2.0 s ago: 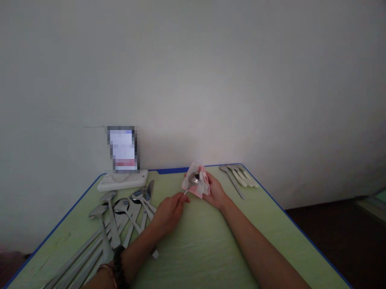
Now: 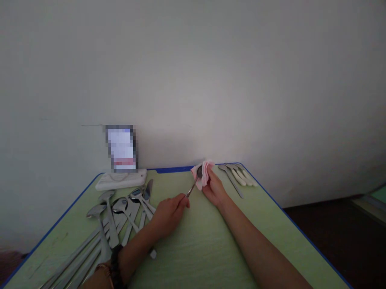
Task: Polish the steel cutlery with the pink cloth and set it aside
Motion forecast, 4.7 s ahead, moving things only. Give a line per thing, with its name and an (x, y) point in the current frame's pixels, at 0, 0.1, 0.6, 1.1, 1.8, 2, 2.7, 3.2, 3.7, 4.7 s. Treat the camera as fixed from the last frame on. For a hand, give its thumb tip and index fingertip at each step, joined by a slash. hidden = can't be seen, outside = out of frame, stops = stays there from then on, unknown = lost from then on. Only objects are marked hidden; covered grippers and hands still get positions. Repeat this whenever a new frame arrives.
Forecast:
left hand: (186, 198)/(187, 207) (186, 197)/(187, 208) (186, 196)/(187, 200) (187, 202)/(187, 205) (188, 200)/(185, 209) (187, 199)/(185, 212) (189, 202)/(185, 209) (190, 203)/(186, 212) (186, 202)/(191, 190) (191, 202)/(191, 186)
right hand: (206, 165)/(203, 167) (205, 165)/(200, 168) (201, 168)/(201, 169) (205, 166)/(203, 168) (209, 165)/(205, 165) (208, 164)/(204, 165) (200, 168)/(197, 171) (205, 165)/(200, 166) (205, 166)/(202, 168) (199, 171)/(194, 176)

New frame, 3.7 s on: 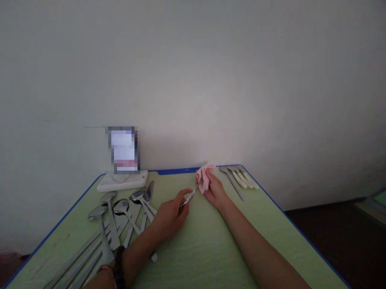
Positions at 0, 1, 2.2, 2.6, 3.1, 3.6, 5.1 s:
left hand: (187, 204)/(191, 191) (192, 204)/(192, 188) (184, 197)/(188, 188) (187, 201)/(191, 194) (191, 207)/(193, 208) stops
right hand: (206, 168)/(203, 169) (200, 173)/(195, 178) (210, 168)/(207, 167) (202, 171)/(203, 171) (200, 172)/(198, 173) (205, 171)/(200, 170) (201, 173)/(198, 173)

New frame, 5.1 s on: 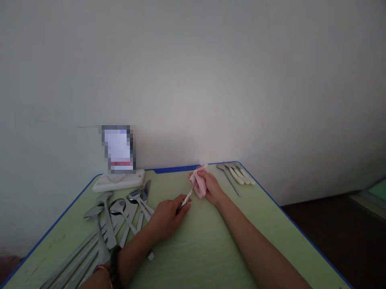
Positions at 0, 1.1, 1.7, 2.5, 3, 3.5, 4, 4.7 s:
left hand: (189, 204)/(190, 203) (188, 205)/(189, 205) (188, 206)/(188, 207) (189, 203)/(186, 209) (188, 203)/(183, 213) (187, 203)/(184, 210) (188, 204)/(185, 213) (189, 206)/(184, 215)
right hand: (197, 171)/(194, 171) (196, 174)/(194, 172) (197, 175)/(196, 171) (203, 164)/(195, 169) (200, 166)/(196, 171) (197, 169)/(194, 171) (206, 162)/(198, 169) (202, 164)/(195, 171)

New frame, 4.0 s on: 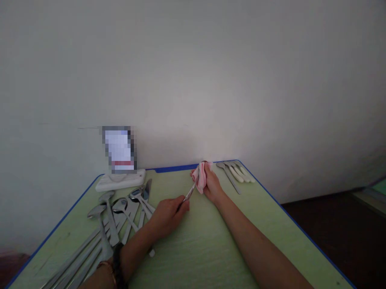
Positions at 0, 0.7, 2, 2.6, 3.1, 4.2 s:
left hand: (188, 202)/(185, 211) (189, 204)/(184, 212) (187, 201)/(188, 189) (186, 202)/(188, 185) (187, 205)/(190, 187) (187, 211)/(192, 188)
right hand: (205, 161)/(197, 167) (202, 162)/(194, 170) (200, 164)/(195, 169) (196, 169)/(194, 170) (199, 174)/(196, 168) (199, 168)/(197, 167)

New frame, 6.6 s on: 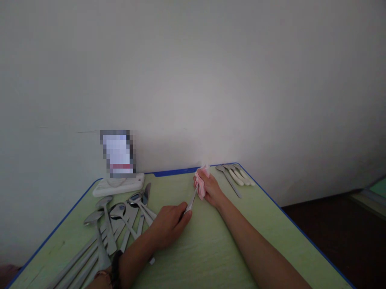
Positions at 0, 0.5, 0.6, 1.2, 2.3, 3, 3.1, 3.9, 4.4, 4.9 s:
left hand: (191, 211)/(186, 219) (190, 208)/(186, 217) (190, 208)/(186, 216) (191, 209)/(186, 217) (187, 206)/(191, 191) stops
right hand: (198, 169)/(197, 175) (195, 174)/(194, 174) (195, 174)/(194, 174) (199, 168)/(196, 171) (203, 165)/(199, 172) (196, 174)/(196, 173) (196, 175)/(195, 174) (200, 168)/(195, 173) (210, 163)/(203, 168) (200, 169)/(198, 173)

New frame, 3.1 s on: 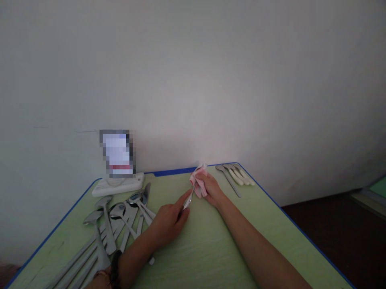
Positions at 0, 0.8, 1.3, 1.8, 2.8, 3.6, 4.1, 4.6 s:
pink cloth: (199, 180) (200, 180) (206, 176) (203, 179) (199, 181) stops
left hand: (188, 209)/(191, 191) (189, 210)/(192, 190) (187, 209)/(191, 189) (188, 211)/(192, 190) (188, 206)/(191, 198) stops
right hand: (196, 175)/(195, 174) (200, 167)/(195, 172) (210, 163)/(203, 168) (199, 169)/(198, 173) (199, 168)/(193, 172) (196, 176)/(193, 174) (194, 172)/(192, 176) (195, 171)/(194, 174)

